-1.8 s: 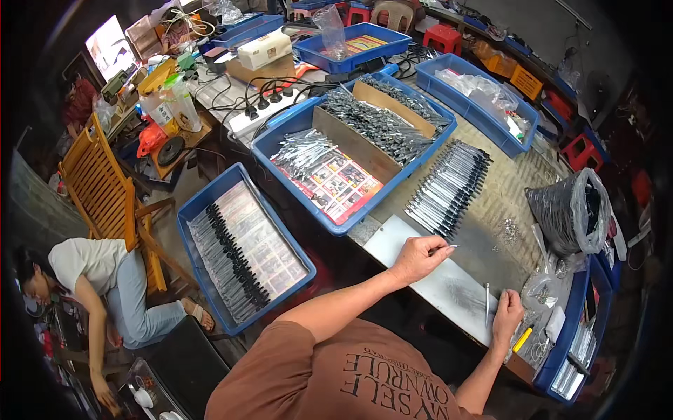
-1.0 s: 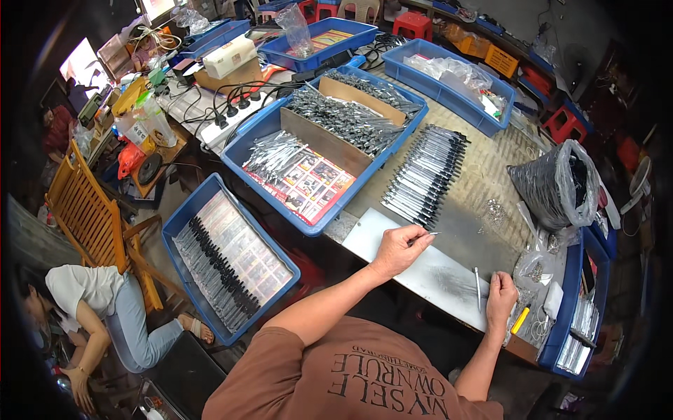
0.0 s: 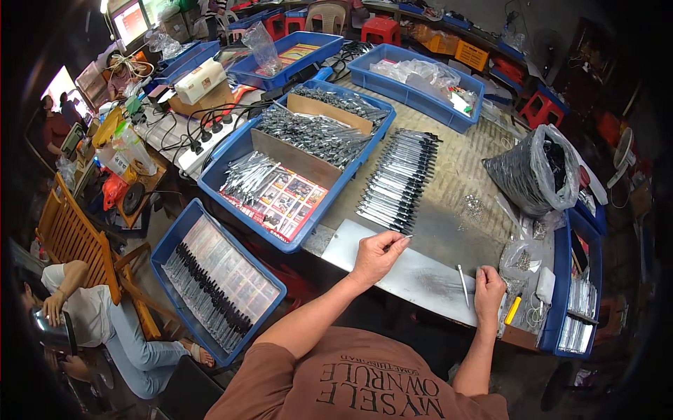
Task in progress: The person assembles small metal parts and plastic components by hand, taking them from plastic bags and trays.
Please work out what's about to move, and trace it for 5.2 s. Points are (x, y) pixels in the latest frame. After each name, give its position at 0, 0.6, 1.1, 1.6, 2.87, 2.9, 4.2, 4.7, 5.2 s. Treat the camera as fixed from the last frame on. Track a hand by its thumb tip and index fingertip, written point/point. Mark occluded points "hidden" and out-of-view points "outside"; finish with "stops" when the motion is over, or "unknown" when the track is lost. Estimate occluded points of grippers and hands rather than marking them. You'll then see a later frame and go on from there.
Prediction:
thin pen refill: (407, 236) (406, 236) (405, 236) (406, 236) (407, 190) (407, 189) (397, 222) (392, 223) (373, 196)
left hand: (407, 239)/(403, 242) (406, 239)/(402, 242) (406, 239)/(403, 242) (406, 239)/(403, 241) (408, 191)/(409, 192) (408, 193)/(409, 194) (398, 225)/(399, 229) (393, 226)/(393, 227) (374, 199)/(377, 200)

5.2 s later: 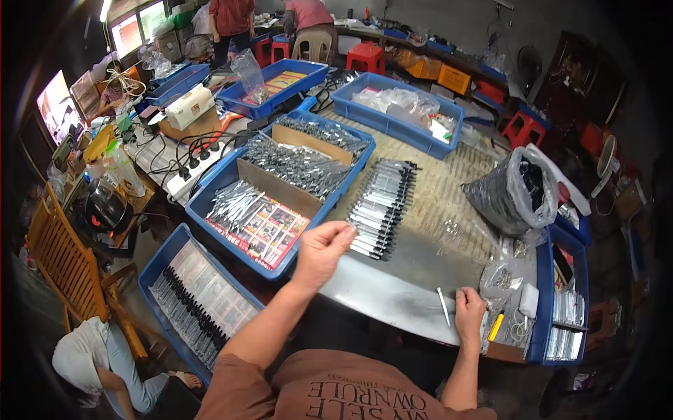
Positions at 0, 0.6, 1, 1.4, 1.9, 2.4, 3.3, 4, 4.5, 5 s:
thin pen refill: (352, 227) (248, 89) (226, 74) (225, 76) (278, 131) (304, 177) (371, 254) stops
left hand: (353, 229)/(356, 231) (249, 96)/(253, 92) (229, 75)/(230, 74) (226, 82)/(225, 84) (279, 140)/(275, 138) (304, 179)/(300, 173) (369, 258)/(367, 252) (371, 264)/(369, 260) stops

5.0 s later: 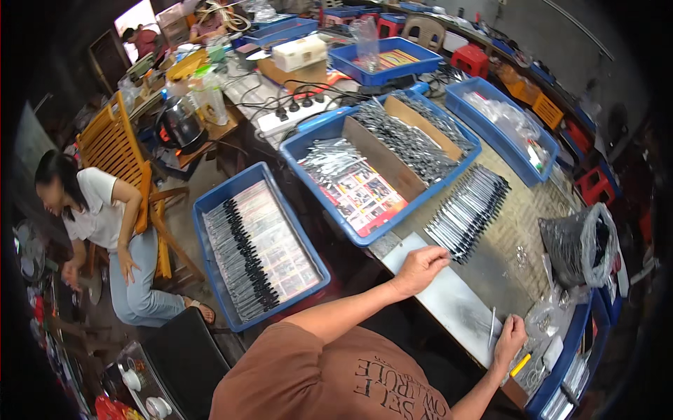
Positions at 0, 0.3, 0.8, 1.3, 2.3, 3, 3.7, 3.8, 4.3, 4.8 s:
thin pen refill: (449, 255) (445, 255) (438, 250) (436, 249) hidden hidden (437, 251) stops
left hand: (447, 261)/(446, 257) (441, 260)/(441, 255) (432, 256)/(435, 252) (432, 255)/(434, 251) unknown

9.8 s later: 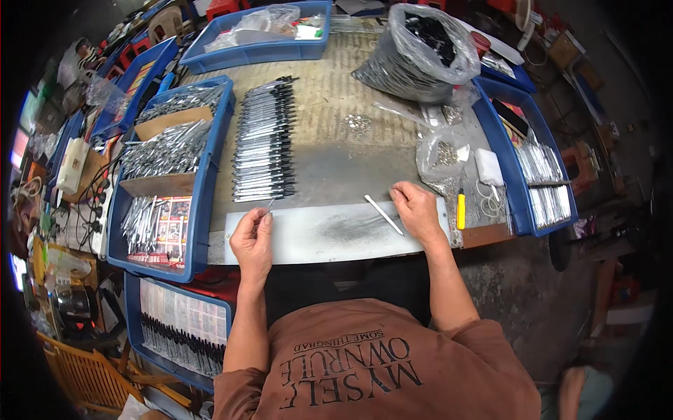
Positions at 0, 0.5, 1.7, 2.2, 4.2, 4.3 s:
thin pen refill: (269, 206) (282, 205) stops
left hand: (266, 217)/(264, 211) (279, 215)/(277, 210) stops
right hand: (393, 191)/(394, 188) (402, 191)/(403, 188) (405, 184)/(406, 185) stops

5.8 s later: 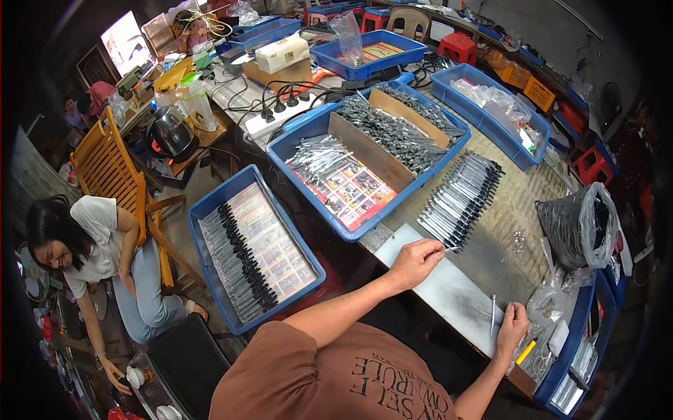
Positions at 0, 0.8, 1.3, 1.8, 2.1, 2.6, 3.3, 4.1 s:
right hand: (512, 304)/(511, 305) (511, 305)/(511, 305) (511, 305)/(511, 305) (512, 303)/(512, 304) (513, 304)/(513, 303) (514, 302)/(513, 302) (523, 228)/(525, 227) (493, 173)/(497, 170)

